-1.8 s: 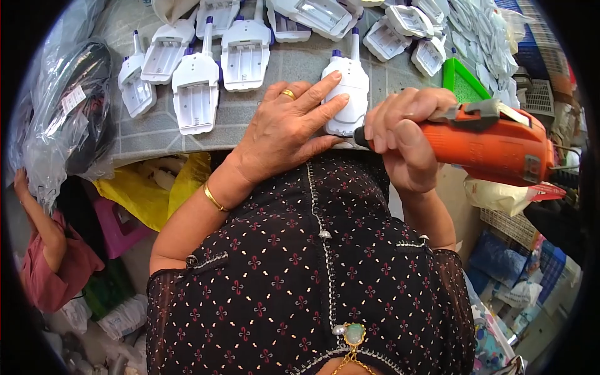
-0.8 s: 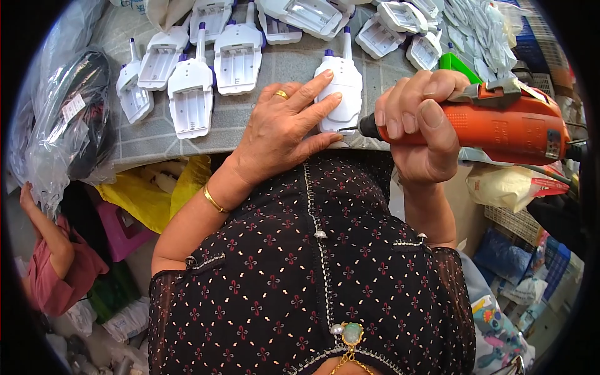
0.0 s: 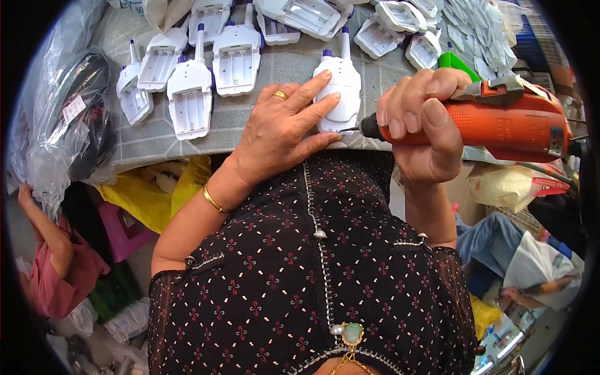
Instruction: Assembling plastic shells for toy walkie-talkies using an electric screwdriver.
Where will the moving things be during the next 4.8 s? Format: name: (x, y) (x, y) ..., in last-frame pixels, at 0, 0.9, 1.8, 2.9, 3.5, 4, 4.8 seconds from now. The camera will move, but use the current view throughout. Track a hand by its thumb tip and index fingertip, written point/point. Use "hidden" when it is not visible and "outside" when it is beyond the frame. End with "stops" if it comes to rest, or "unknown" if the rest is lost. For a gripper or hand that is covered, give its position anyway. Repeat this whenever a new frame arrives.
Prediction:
orange electric screwdriver: (487, 122) (480, 117) (477, 127) (446, 118) (500, 91) (505, 79) (490, 52)
white and purple toy walkie-talkie: hidden (336, 93) (337, 92) (335, 83) (347, 78) (292, 113) (163, 204)
right hand: (433, 108)/(432, 85) (420, 105)/(422, 83) (401, 109)/(412, 91) (339, 118)/(356, 113) (456, 70)/(469, 65) (460, 70)/(481, 63) (438, 52)/(462, 37)

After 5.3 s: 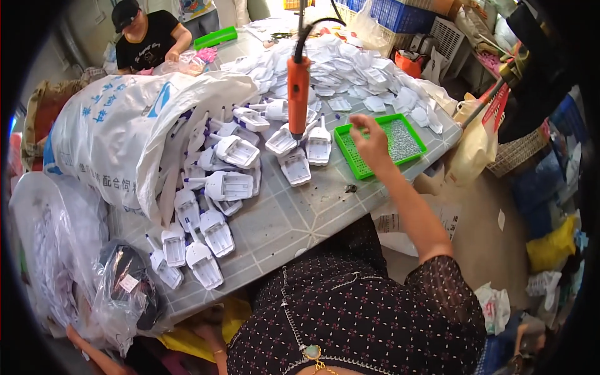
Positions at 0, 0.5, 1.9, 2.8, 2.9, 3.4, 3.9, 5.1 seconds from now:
white and purple toy walkie-talkie: (294, 168) (294, 168) (277, 198) (282, 209) (280, 211) (273, 227) (280, 229) (287, 225)
white battery cover: hidden hidden (311, 202) (292, 176) (292, 177) (284, 238) (286, 241) (291, 234)
left hand: (190, 311)/(186, 304) (221, 307)/(219, 303) (294, 223)/(261, 188) (246, 213)/(284, 206) (254, 217)/(281, 207) (250, 221)/(274, 208) (255, 220)/(282, 209) (298, 253)/(287, 230)
right hand: (356, 131)/(356, 117) (359, 99)/(360, 98) (287, 183)/(281, 184) (293, 182)/(288, 175) (294, 181)/(291, 175) (295, 242)/(277, 226) (300, 258)/(286, 231) (311, 229)/(300, 205)

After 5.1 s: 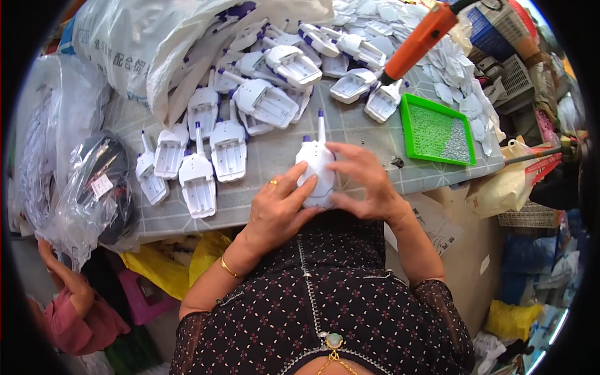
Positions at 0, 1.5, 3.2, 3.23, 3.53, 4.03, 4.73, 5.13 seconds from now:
orange electric screwdriver: (419, 43) (427, 86) (456, 115) (456, 115) (467, 122) (493, 124) (469, 113) (432, 104)
left hand: (315, 209)/(314, 179) (315, 209)/(316, 175) (350, 170)/(339, 170) (350, 170)/(339, 171) (353, 162)/(343, 161) (373, 166)/(370, 149) (307, 137)/(317, 164) (294, 138)/(307, 165)
right hand: (342, 188)/(343, 154) (389, 88)/(393, 87) (441, 103)/(430, 88) (441, 103)/(431, 89) (450, 111)/(441, 97) (482, 109)/(477, 95) (468, 92)/(455, 80) (433, 79)/(417, 68)

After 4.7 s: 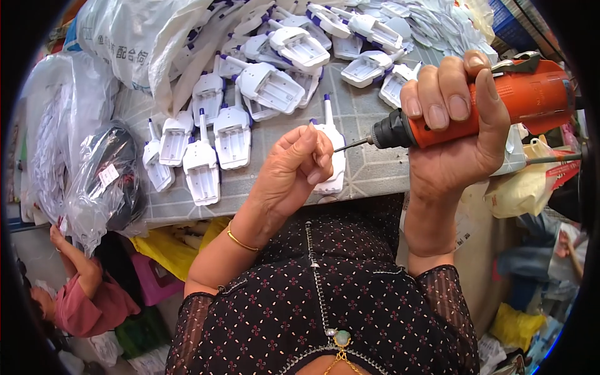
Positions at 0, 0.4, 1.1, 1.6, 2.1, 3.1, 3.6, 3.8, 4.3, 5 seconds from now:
orange electric screwdriver: (492, 105) (457, 90) (436, 74) (429, 87) (431, 91) (498, 119) (458, 94) (442, 97) (439, 102) (449, 125)
left hand: (307, 126)/(318, 155) (294, 126)/(308, 155) (288, 128)/(298, 160) (312, 103)/(327, 135) (326, 110)/(353, 124) (309, 128)/(319, 151) (304, 141)/(312, 161) (308, 128)/(322, 144) (318, 120)/(340, 126) (341, 136)/(354, 144)
right hand: (491, 77)/(474, 61) (446, 58)/(425, 44) (368, 83)/(372, 71) (338, 115)/(361, 89) (346, 120)/(369, 90) (455, 97)/(462, 77) (373, 98)/(395, 73) (345, 120)/(373, 87) (343, 132)/(360, 97) (359, 144)/(385, 109)

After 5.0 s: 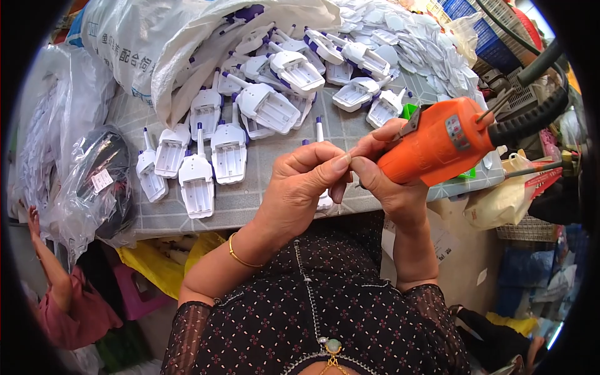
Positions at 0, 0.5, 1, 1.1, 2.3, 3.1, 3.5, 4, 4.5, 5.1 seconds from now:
orange electric screwdriver: (431, 145) (434, 150) (480, 156) (487, 163) (473, 158) (442, 164) (425, 173) (419, 178) (418, 191) (404, 195)
white and purple toy walkie-talkie: (322, 189) (322, 189) (322, 189) (322, 189) (322, 189) (315, 176) (315, 175) (313, 175) (314, 177) (313, 172)
white battery cover: (324, 200) (324, 200) (324, 200) (324, 200) hidden (318, 187) stops
left hand: (338, 155)/(348, 162) (343, 160)/(353, 163) (320, 152)/(330, 159) (316, 156)/(327, 162) (320, 165)/(335, 174) (317, 212)/(313, 176) (315, 213)/(316, 177) (315, 213)/(317, 178) (315, 215)/(317, 180) (312, 208)/(318, 175)
right hand: (354, 162)/(377, 133) (359, 163)/(380, 134) (442, 142)/(448, 117) (475, 144)/(473, 116) (434, 134)/(454, 104) (378, 167)/(389, 133) (356, 178)/(370, 147) (343, 182)/(357, 154) (330, 187)/(350, 172) (323, 191)/(340, 181)

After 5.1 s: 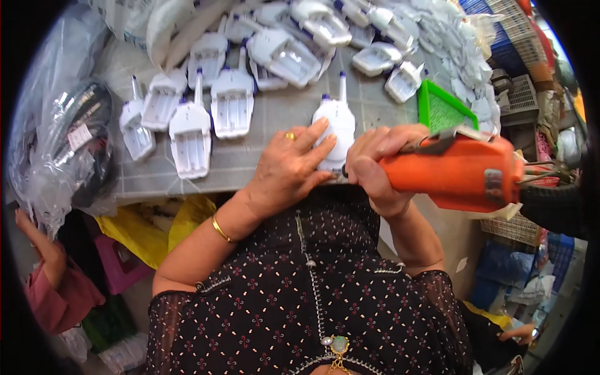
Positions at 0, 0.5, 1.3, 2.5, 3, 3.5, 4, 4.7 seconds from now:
orange electric screwdriver: (441, 171) (455, 92) (456, 38) stops
white and purple toy walkie-talkie: (334, 134) (350, 128) (166, 248) hidden hidden hidden hidden hidden
white and purple toy walkie-talkie: (403, 82) (403, 82) (403, 82) (403, 82) (403, 82) (403, 82) (403, 82) (384, 111)
left hand: (322, 174)/(335, 139) (354, 143)/(343, 95) (156, 247)/(169, 227) (172, 249)/(170, 245) (121, 218)/(118, 170) (165, 174)/(148, 143) (287, 186)/(292, 166) (309, 143)/(318, 145)
right hand: (355, 156)/(380, 146) (431, 87)/(446, 78) (248, 124)/(212, 94) (206, 233)/(177, 237) (137, 169)/(113, 126) (243, 203)/(226, 179) (434, 158)/(437, 151) (383, 143)/(388, 135)

